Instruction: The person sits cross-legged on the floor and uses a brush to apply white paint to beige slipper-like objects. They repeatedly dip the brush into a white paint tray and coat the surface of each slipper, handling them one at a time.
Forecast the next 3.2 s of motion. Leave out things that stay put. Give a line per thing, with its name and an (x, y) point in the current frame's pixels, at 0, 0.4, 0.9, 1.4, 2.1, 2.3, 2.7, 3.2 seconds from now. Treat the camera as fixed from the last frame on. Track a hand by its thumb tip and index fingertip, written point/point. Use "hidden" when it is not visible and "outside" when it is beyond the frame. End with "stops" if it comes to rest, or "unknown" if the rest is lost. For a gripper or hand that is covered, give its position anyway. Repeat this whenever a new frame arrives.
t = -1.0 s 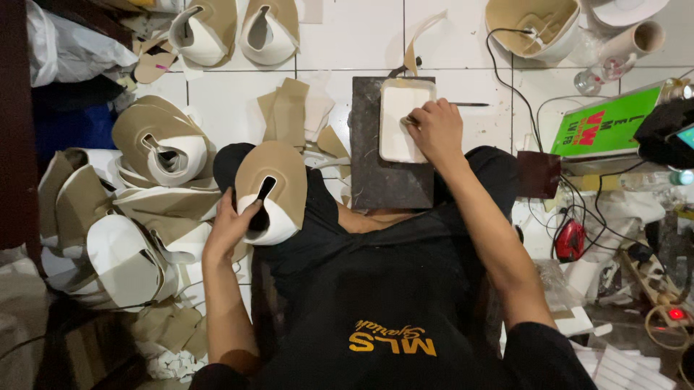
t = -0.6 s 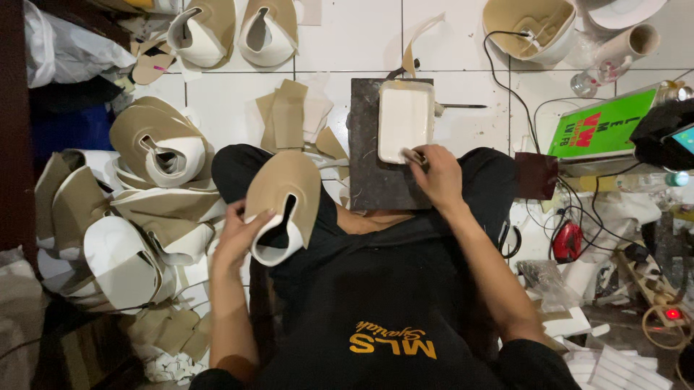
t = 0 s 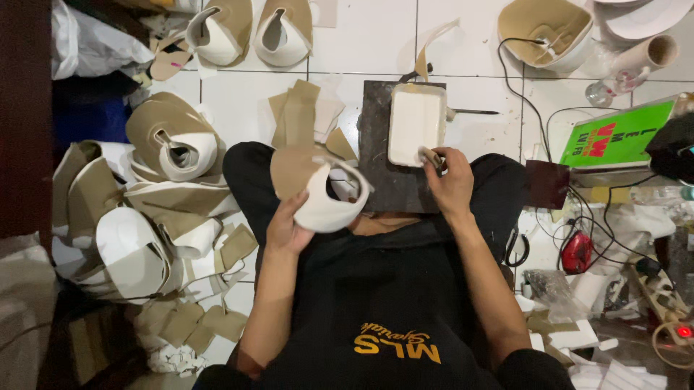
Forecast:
beige and white slipper upper: (319, 191) (312, 126) (339, 125) (349, 135) (352, 142) (358, 147) (367, 154) (371, 153)
small paint brush: (432, 158) (433, 160) (454, 141) (414, 138) (381, 199) (376, 211) (408, 174) (423, 168)
left hand: (309, 196)/(312, 178) (321, 145)/(312, 114) (351, 145)/(344, 125) (370, 162)/(361, 141) (362, 147)/(374, 144) (369, 154)/(383, 151) (378, 163)/(389, 158) (378, 180)/(382, 164)
right hand: (427, 167)/(435, 159) (426, 169)/(436, 161) (449, 149)/(456, 139) (408, 150)/(412, 139) (396, 202)/(387, 198) (381, 218)/(376, 219) (406, 188)/(405, 193) (429, 166)/(419, 164)

